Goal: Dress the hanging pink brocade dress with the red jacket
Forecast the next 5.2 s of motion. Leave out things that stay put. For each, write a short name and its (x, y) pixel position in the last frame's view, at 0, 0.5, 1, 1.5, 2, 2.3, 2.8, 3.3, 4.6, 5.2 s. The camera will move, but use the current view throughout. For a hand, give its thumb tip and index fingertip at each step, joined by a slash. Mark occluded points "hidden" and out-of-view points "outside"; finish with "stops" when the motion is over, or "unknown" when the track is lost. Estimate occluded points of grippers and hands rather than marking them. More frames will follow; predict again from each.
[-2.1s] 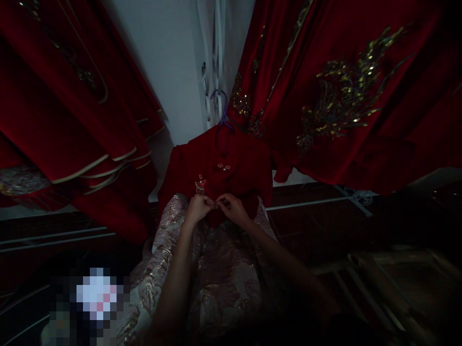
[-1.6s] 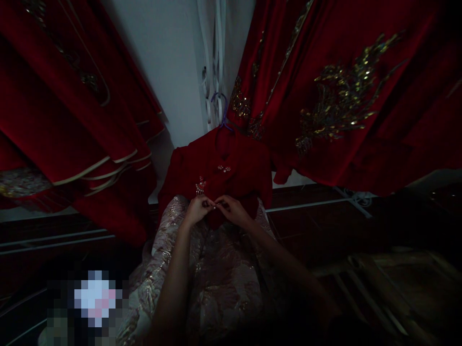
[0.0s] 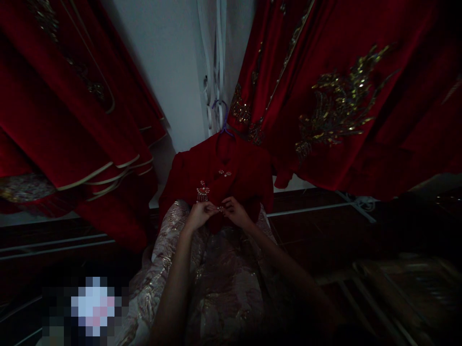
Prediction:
left hand: (219, 211)/(218, 210) (218, 211)/(216, 210) (215, 212)/(216, 211) (216, 211)/(215, 210) (207, 193)/(209, 191) (207, 191)/(207, 189) (211, 186)/(212, 185) (228, 178)/(230, 172) (227, 175)/(229, 178) (233, 176)/(222, 178)
right hand: (222, 209)/(223, 204) (222, 210)/(222, 203) (222, 211)/(221, 205) (222, 210)/(222, 204) (231, 216)/(229, 209) (228, 217)/(226, 211) (230, 214)/(228, 207) (239, 215)/(237, 209) (244, 203)/(241, 200) (240, 164)/(238, 159)

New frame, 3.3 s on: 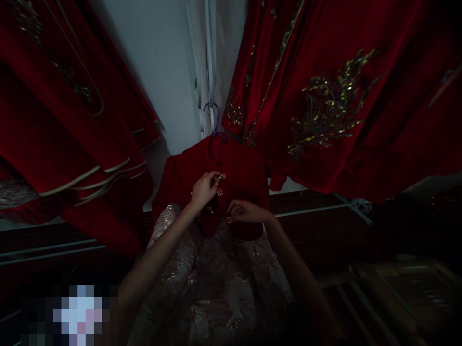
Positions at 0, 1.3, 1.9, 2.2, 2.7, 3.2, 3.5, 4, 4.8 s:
red jacket: (215, 178) (217, 187) (216, 184) (215, 165) (214, 158) (213, 161) (173, 200) stops
pink brocade dress: (211, 276) (211, 276) (211, 276) (211, 276) (211, 276) (211, 276) (212, 265) (214, 280) (208, 272)
left hand: (220, 182)/(222, 175) (219, 179)/(222, 181) (225, 179)/(214, 182) (204, 162)/(197, 171) unknown
right hand: (231, 220)/(230, 214) (236, 207)/(233, 205) (231, 168)/(229, 162) (212, 162)/(232, 156) (256, 156)/(254, 152) (261, 165)/(258, 162) (260, 159)/(255, 157) (258, 162)/(254, 158) (261, 189)/(259, 190)

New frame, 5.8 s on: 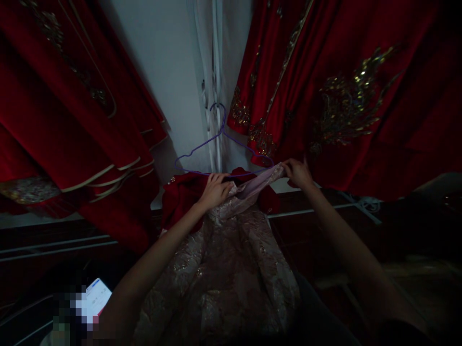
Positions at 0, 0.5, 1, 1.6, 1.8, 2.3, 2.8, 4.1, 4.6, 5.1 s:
red jacket: (182, 197) (182, 197) (182, 197) (182, 197) (182, 197) (182, 197) (182, 197) (182, 197) (180, 207) (200, 185)
pink brocade dress: (222, 263) (227, 263) (228, 254) (220, 254) (221, 251) (223, 253) (222, 258) (222, 264) (223, 260) (217, 267)
left hand: (232, 186)/(234, 185) (235, 187)/(236, 188) (228, 178)/(231, 180) (168, 170)/(171, 175) (167, 168)/(170, 171) (179, 151)/(181, 157) (184, 180)/(184, 178) (184, 154)/(187, 153) (180, 178)/(181, 178) (224, 141)/(221, 140)
right hand: (284, 165)/(282, 166) (277, 156)/(274, 156) (260, 149)/(258, 152) (258, 149)/(258, 150) (258, 149)/(258, 150) (258, 150)/(258, 151) (258, 149)/(258, 151) (260, 150)/(261, 155) (260, 150)/(261, 156) (258, 153)/(259, 157)

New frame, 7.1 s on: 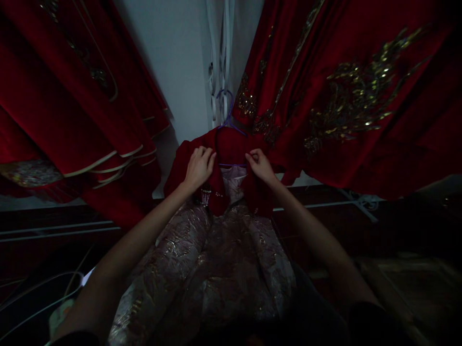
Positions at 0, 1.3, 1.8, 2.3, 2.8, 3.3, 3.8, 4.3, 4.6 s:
left hand: (218, 157)/(217, 157) (225, 177)/(226, 175) (229, 174)/(230, 173) (229, 174)/(228, 175) (234, 173)/(234, 171) (224, 175)/(234, 173) (232, 183)/(238, 182) (221, 182)/(215, 174) (210, 182)/(213, 180)
right hand: (247, 154)/(250, 155) (232, 173)/(229, 167) (234, 171)/(231, 163) (232, 172)/(231, 163) (235, 171)/(231, 159) (239, 194)/(242, 173) (236, 197)/(240, 181) (254, 191)/(251, 184) (242, 199)/(242, 191)

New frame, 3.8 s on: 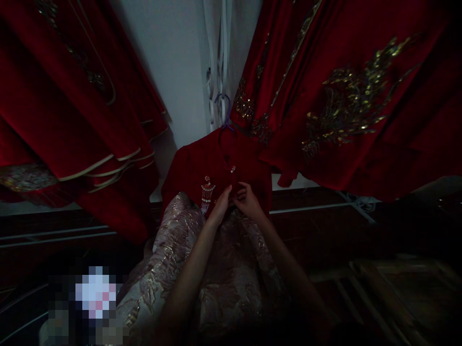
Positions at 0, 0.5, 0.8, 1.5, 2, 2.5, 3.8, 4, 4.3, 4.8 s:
left hand: (231, 186)/(236, 185) (220, 185)/(214, 178) (208, 186)/(212, 184) (213, 188)/(210, 181) (210, 188)/(209, 183) (209, 188)/(207, 181) (209, 189)/(206, 184) (208, 189)/(207, 184) (207, 189)/(207, 185) (213, 189)/(216, 191)
right hand: (235, 200)/(239, 184) (252, 194)/(249, 187) (241, 202)/(240, 194) (217, 181)/(216, 179) (210, 184)/(210, 178) (219, 181)/(219, 176) (213, 185)/(210, 180) (213, 186)/(210, 182) (213, 185)/(210, 184) (230, 200)/(229, 195)

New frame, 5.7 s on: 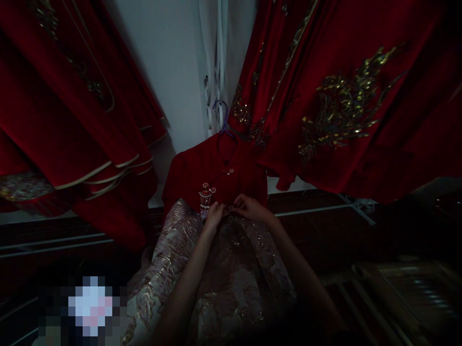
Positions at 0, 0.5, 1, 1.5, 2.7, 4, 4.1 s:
left hand: (227, 202)/(226, 203) (222, 204)/(224, 201) (218, 216)/(218, 206) (215, 209)/(213, 205) (222, 212)/(220, 212) (208, 205)/(209, 203) (211, 208)/(212, 205)
right hand: (235, 210)/(235, 205) (234, 210)/(235, 205) (236, 202)/(239, 199) (234, 207)/(236, 204) (224, 209)/(226, 209) (235, 220)/(233, 203) (232, 216)/(232, 200)

